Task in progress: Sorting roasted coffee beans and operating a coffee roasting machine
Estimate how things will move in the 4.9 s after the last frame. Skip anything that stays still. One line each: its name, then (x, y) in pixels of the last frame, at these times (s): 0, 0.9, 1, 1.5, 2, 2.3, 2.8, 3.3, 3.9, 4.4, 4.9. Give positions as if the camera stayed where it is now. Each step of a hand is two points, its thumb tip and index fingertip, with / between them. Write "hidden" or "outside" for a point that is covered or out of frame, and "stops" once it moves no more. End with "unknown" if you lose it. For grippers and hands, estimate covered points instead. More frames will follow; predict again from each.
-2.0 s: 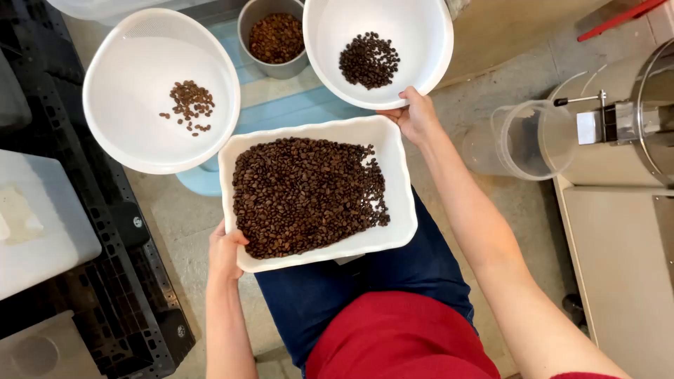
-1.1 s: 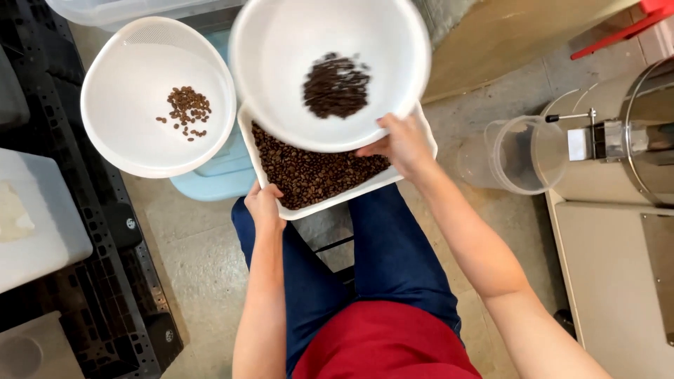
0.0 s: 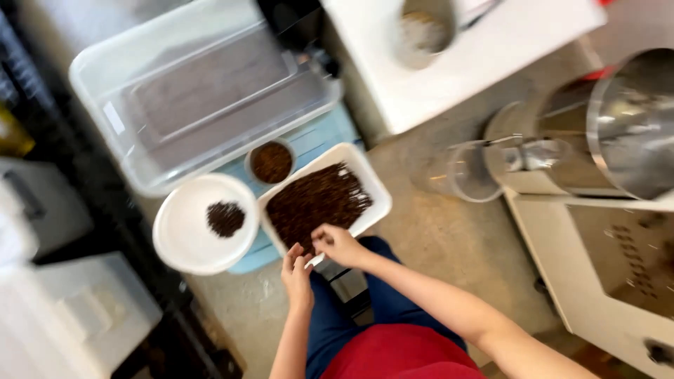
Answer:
left hand: (305, 259)/(298, 245) (500, 237)/(505, 230) (518, 247)/(525, 241) (648, 234)/(671, 227) (631, 132)/(639, 133) (657, 60)/(665, 63) (634, 44)/(636, 47) (604, 53)/(605, 55) (600, 50)/(603, 52) (649, 71)/(646, 78) (634, 184)/(630, 188)
right hand: (315, 243)/(312, 236) (544, 268)/(538, 260) (563, 275)/(556, 268) (650, 249)/(645, 242) (652, 150)/(647, 145) (670, 112)/(662, 109) (660, 89)/(651, 89) (624, 98)/(617, 98) (666, 92)/(661, 97) outside outside

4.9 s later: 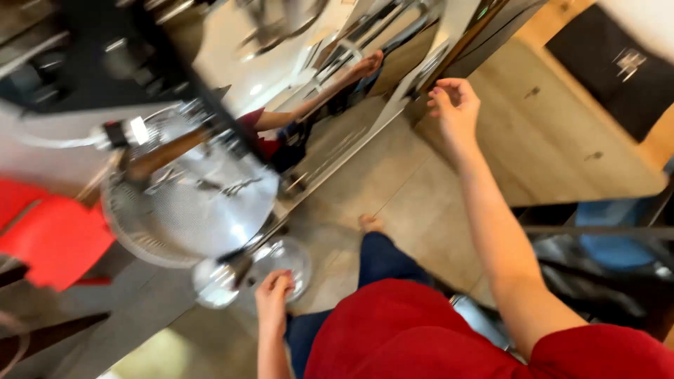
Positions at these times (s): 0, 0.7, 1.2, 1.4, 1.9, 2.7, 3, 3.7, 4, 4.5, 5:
roaster door lever with chrome knob: (217, 282) (217, 282) (217, 282) (217, 282) (217, 282) (217, 282) (235, 266) (273, 237) (304, 215) (311, 208) (311, 191)
left hand: (288, 279)/(291, 274) (369, 166)/(373, 168) (442, 126)/(443, 126) (456, 128)/(458, 126) (408, 180)/(413, 183) (343, 214)/(344, 213) (352, 248)/(351, 245) (324, 296)/(318, 285) (306, 289)/(311, 282) (336, 250)/(341, 250) (416, 136)/(414, 133)
right hand: (437, 89)/(438, 84) (479, 18)/(493, 1) (503, 13)/outside (502, 36)/(502, 13) (456, 116)/(456, 120) (316, 225)/(293, 222) (273, 281)/(240, 276) (270, 256)/(257, 255) (293, 225)/(294, 233) (308, 222)/(305, 223) (463, 74)/(459, 64)

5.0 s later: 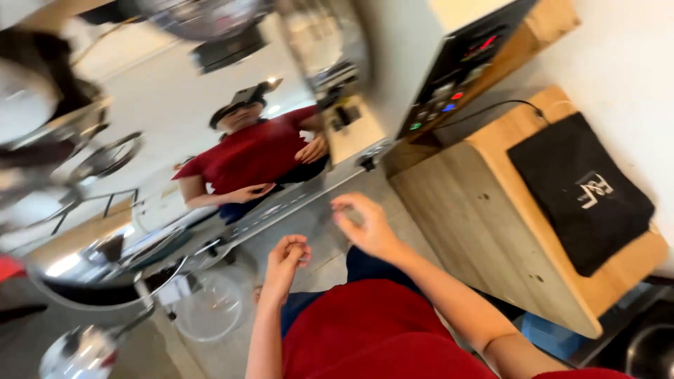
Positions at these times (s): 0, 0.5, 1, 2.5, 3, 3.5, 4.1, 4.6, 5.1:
left hand: (302, 247)/(305, 241) (342, 210)/(347, 207) (348, 210)/(351, 206) outside unknown
right hand: (336, 214)/(332, 203) (433, 129)/(444, 105) (440, 133)/(448, 110) (259, 328)/(253, 331) outside outside outside outside outside

